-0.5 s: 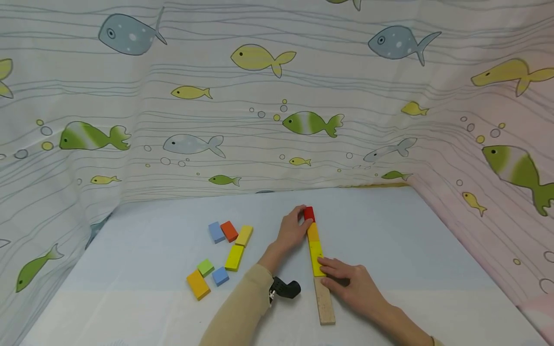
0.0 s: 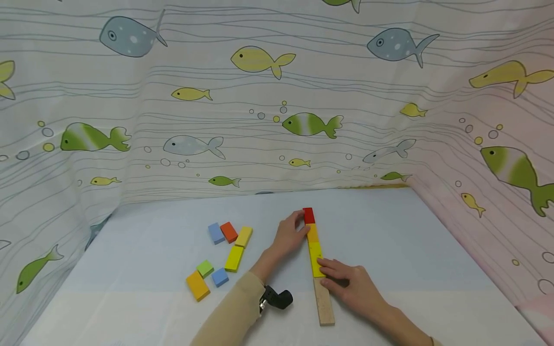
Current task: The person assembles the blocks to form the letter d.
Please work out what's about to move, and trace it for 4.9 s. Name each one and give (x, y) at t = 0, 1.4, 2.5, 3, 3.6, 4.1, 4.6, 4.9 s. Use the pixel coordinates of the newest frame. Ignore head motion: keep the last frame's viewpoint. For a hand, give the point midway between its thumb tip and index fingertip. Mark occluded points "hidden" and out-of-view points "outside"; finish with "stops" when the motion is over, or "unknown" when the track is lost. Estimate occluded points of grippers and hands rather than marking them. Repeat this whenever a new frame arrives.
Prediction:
bright yellow block: (235, 258) (235, 258) (234, 257) (235, 257) (237, 257) (239, 258) (262, 257) (275, 252)
left hand: (302, 220) (267, 262) (231, 259) (232, 260) (233, 262) (234, 263) (256, 260) (268, 254)

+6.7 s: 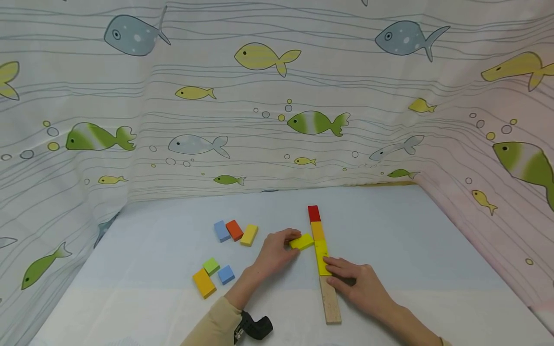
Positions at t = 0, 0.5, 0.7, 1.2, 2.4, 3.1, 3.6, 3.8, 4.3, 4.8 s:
left hand: (295, 243) (295, 243) (295, 243) (295, 243) (276, 236) (229, 221) (217, 227) stops

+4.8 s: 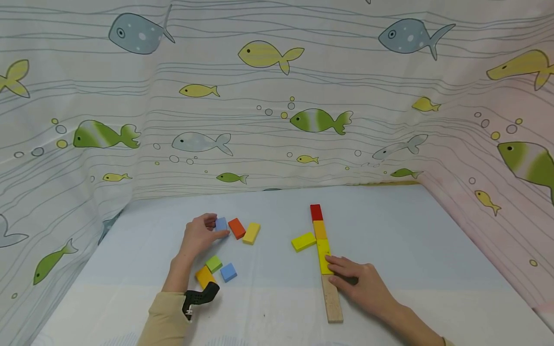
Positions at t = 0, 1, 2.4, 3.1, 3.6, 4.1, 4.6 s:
long blue block: (222, 226) (237, 220) (274, 248) (281, 253) stops
left hand: (216, 225) (232, 220) (271, 249) (277, 254) stops

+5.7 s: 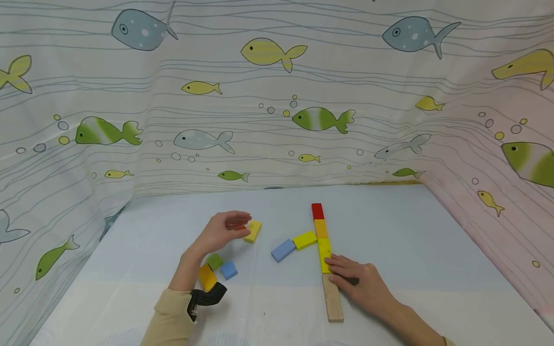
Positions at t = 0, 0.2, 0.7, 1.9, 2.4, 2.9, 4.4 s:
orange-red block: (239, 227) (239, 227) (237, 226) (237, 227) (259, 257) (266, 274) (271, 273)
left hand: (244, 226) (237, 223) (232, 225) (233, 228) (256, 259) (263, 276) (265, 272)

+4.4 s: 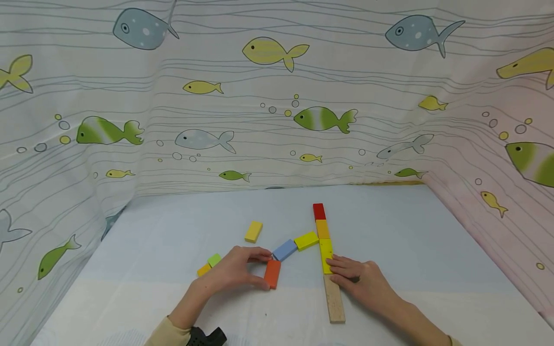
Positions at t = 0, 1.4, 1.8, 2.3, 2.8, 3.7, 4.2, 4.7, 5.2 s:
pale yellow block: (254, 232) (254, 232) (254, 232) (254, 231) (254, 232) (252, 239) (255, 239) (259, 245) (269, 270)
left hand: (266, 273) (261, 261) (254, 240) (253, 232) (252, 233) (247, 240) (249, 241) (253, 249) (264, 274)

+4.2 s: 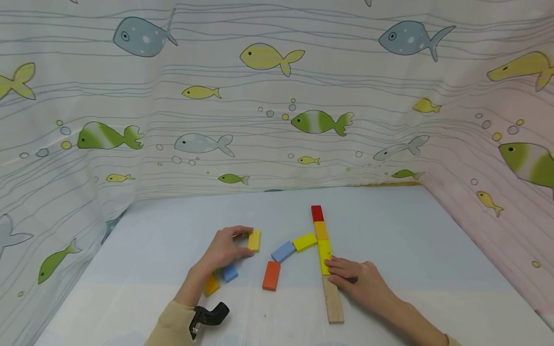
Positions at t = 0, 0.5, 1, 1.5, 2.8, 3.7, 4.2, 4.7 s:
pale yellow block: (254, 240) (257, 247) (267, 271) (272, 298) (270, 307) stops
left hand: (247, 243) (252, 250) (262, 275) (270, 303) (261, 316) (261, 314) (240, 294) (209, 274)

